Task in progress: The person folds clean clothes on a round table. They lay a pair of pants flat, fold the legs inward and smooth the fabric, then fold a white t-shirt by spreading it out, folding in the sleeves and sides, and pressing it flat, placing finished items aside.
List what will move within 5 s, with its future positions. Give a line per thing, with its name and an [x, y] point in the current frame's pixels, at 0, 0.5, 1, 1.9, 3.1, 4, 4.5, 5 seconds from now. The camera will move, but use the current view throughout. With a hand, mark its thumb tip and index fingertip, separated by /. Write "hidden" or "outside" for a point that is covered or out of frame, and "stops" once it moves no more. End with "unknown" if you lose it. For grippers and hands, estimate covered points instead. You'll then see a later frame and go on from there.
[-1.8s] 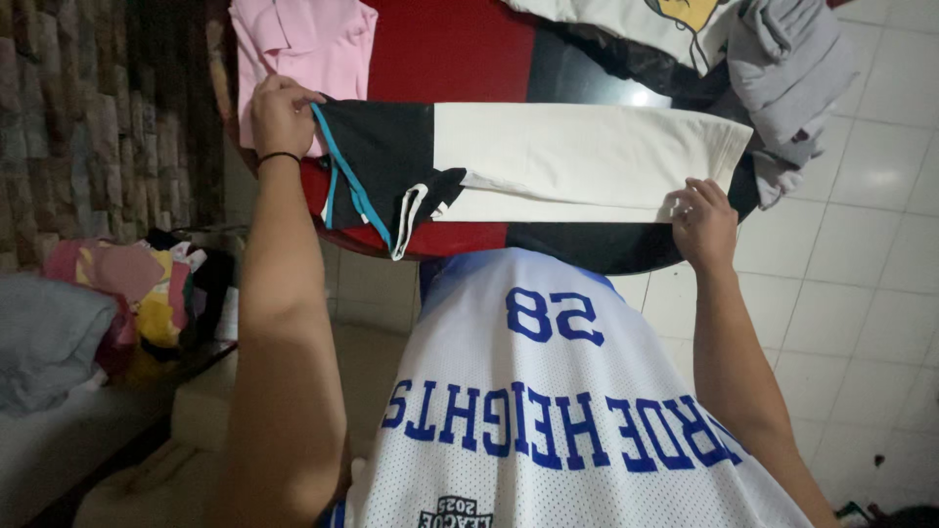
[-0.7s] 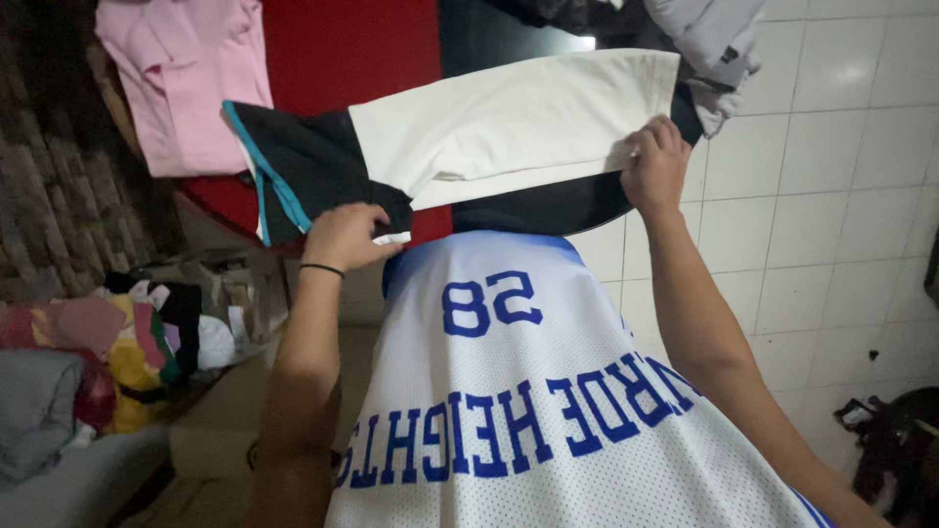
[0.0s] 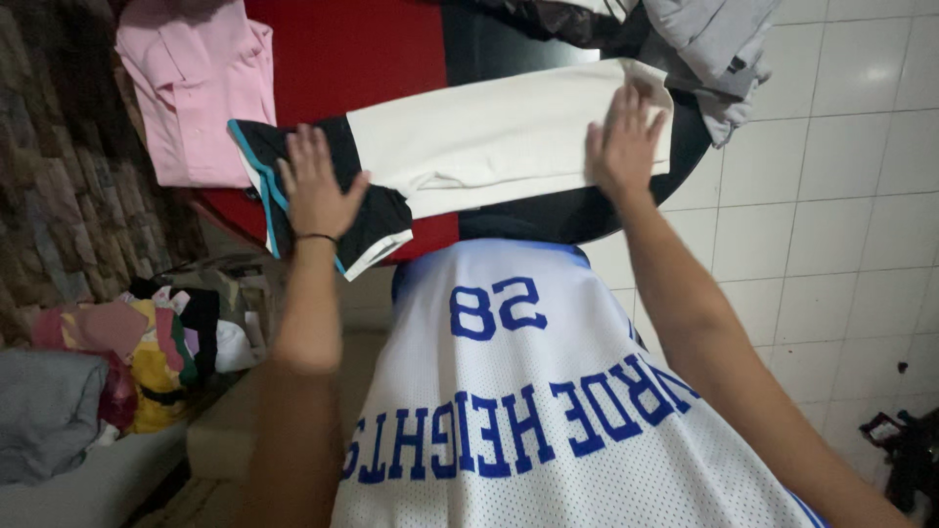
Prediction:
black and white garment with teal trim: [455, 147] [456, 149] [455, 164] [483, 171] [487, 158] stops
left hand: [369, 172]/[317, 126] [410, 198]/[382, 143] [403, 205]/[363, 145] [275, 144]/[244, 109] [321, 154]/[325, 165] [341, 156]/[292, 123] [400, 171]/[379, 128] [401, 168]/[380, 126]
right hand: [591, 124]/[625, 87] [592, 119]/[625, 77] [618, 96]/[667, 69] [607, 144]/[642, 105] [407, 136]/[411, 131] [477, 147]/[493, 105] [541, 141]/[564, 95] [523, 162]/[533, 117]

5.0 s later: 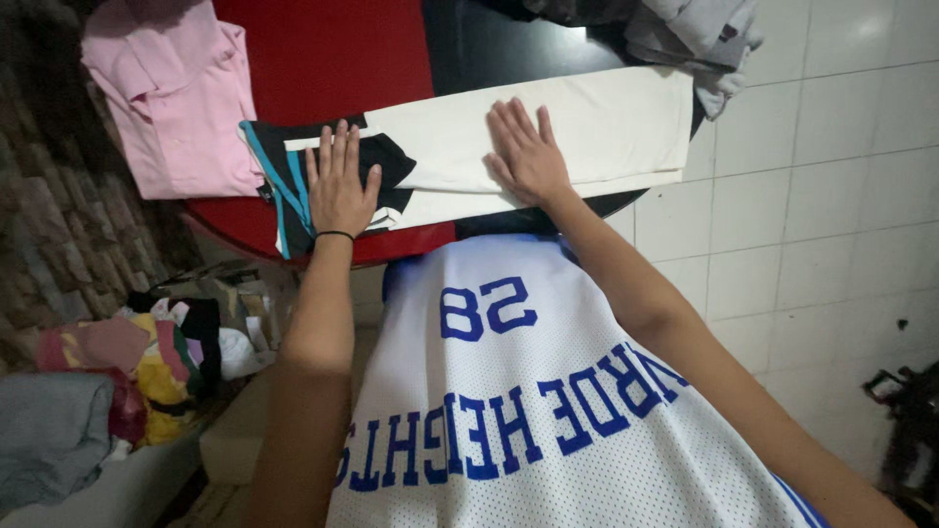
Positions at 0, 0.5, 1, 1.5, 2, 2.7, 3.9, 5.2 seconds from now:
left hand: [378, 169]/[353, 128] [345, 152]/[332, 138] [361, 150]/[340, 118] [380, 169]/[346, 128] [384, 172]/[349, 131] [386, 171]/[352, 130] [342, 158]/[297, 117] [389, 168]/[358, 125]
right hand: [500, 154]/[507, 108] [580, 135]/[600, 92] [575, 140]/[594, 95] [573, 122]/[601, 75] [688, 130]/[708, 130] [688, 149]/[706, 144] [608, 119]/[631, 80] [657, 148]/[670, 145]

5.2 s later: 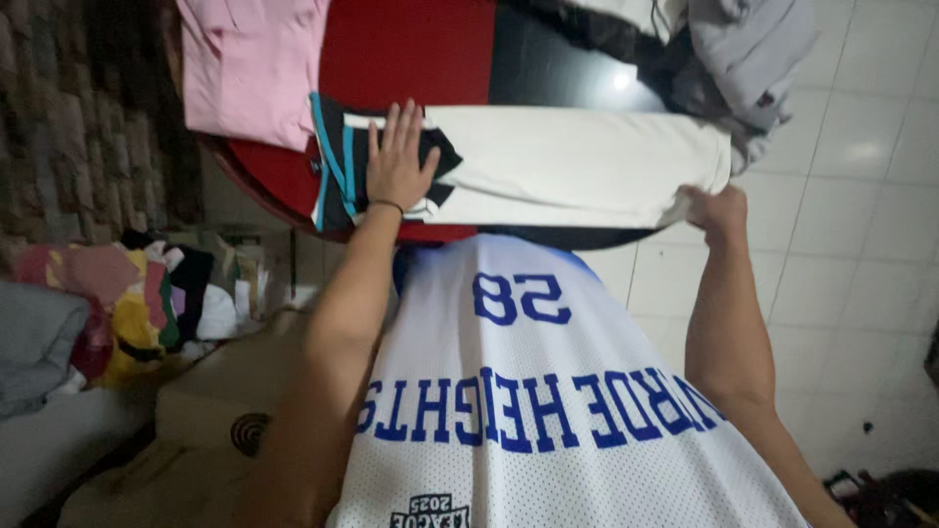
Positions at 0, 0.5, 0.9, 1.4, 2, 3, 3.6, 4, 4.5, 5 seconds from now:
black and white garment with teal trim: [521, 166] [461, 162] [453, 160] [455, 167] stops
left hand: [437, 152]/[418, 105] [486, 130]/[509, 133] [487, 149]/[476, 128] [513, 199]/[510, 127] [516, 210]/[503, 128] [527, 192]/[532, 153] [526, 212]/[519, 133] stops
right hand: [686, 190]/[698, 191] [517, 200]/[531, 178] [555, 185]/[563, 173] [550, 150]/[566, 113] [543, 179]/[567, 137] [532, 166]/[533, 130] [516, 173]/[527, 129] [551, 169]/[583, 128] [544, 178]/[572, 139] [528, 164]/[541, 126]

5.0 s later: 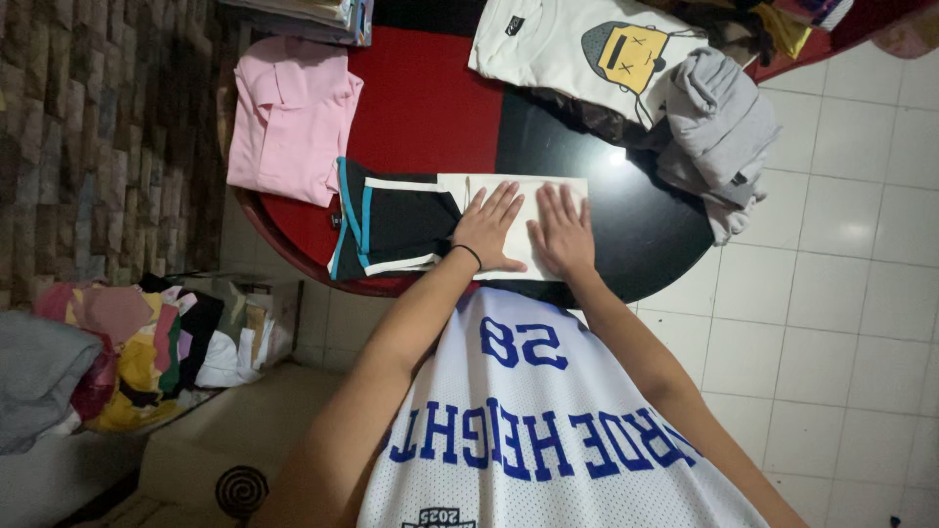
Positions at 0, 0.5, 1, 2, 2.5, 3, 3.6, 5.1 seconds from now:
black and white garment with teal trim: [459, 224] [460, 228] [460, 229] [460, 232] [551, 227] [498, 214] [487, 215] [489, 225]
left hand: [525, 271]/[519, 195] [525, 272]/[520, 195] [530, 261]/[522, 196] [401, 231]/[377, 198] [435, 225]/[416, 192] [457, 196]/[465, 200] [434, 208]/[428, 206] [486, 240]/[468, 197]
right hand: [530, 223]/[542, 190] [537, 221]/[551, 189] [536, 221]/[551, 189] [575, 231]/[582, 235] [657, 220]/[653, 209] [462, 235]/[458, 221] [491, 229]/[504, 187] [522, 217]/[543, 183]

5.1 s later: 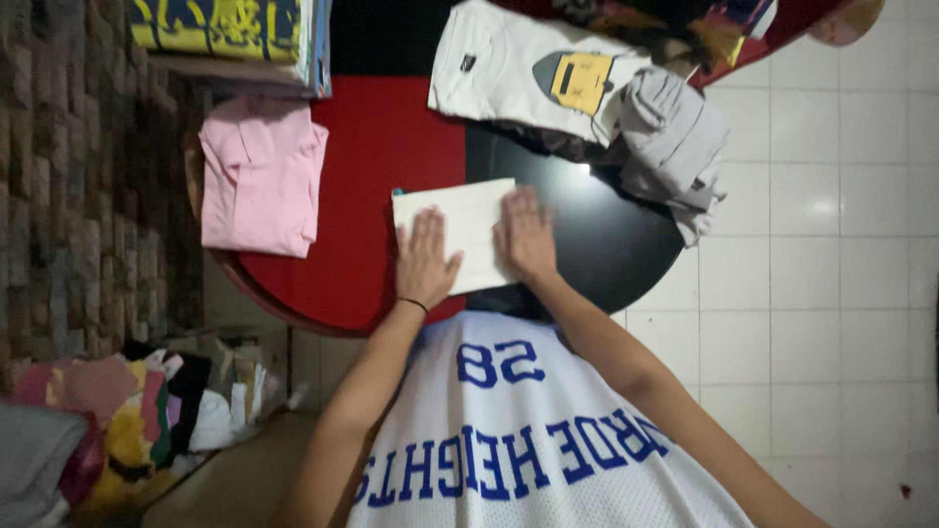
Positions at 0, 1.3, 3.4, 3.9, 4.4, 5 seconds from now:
black and white garment with teal trim: [462, 238] [442, 223] [441, 198] outside [285, 0] [262, 21]
left hand: [461, 252]/[438, 213] [446, 230]/[406, 212] [400, 218]/[374, 179] unknown
right hand: [494, 226]/[509, 191] [424, 245]/[432, 214] [470, 200]/[470, 170] outside outside [523, 146]/[525, 123]

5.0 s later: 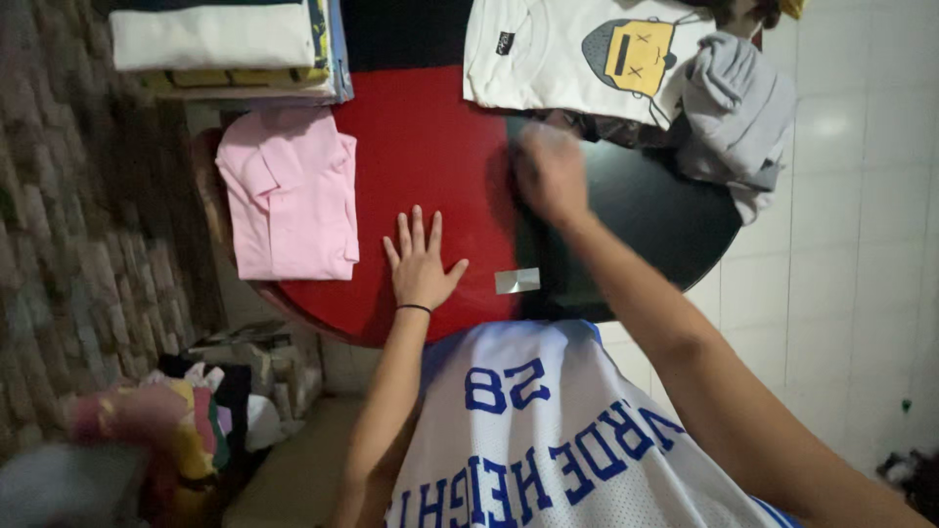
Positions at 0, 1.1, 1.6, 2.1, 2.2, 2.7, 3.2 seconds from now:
white t-shirt with yellow cartoon print: [587, 53] [543, 214] [564, 266] [519, 261] [520, 266] [495, 270] [498, 281]
left hand: [464, 263]/[436, 212] [488, 248]/[484, 228] [486, 268]/[486, 261] [394, 285]/[399, 278] [386, 293]/[384, 298] [525, 316]/[494, 251] [498, 277]/[496, 258]
right hand: [526, 164]/[527, 139] [596, 160]/[606, 158] [498, 275]/[504, 254] [642, 209]/[634, 216] [679, 216]/[674, 218] [666, 235]/[660, 236] [653, 266]/[678, 231]

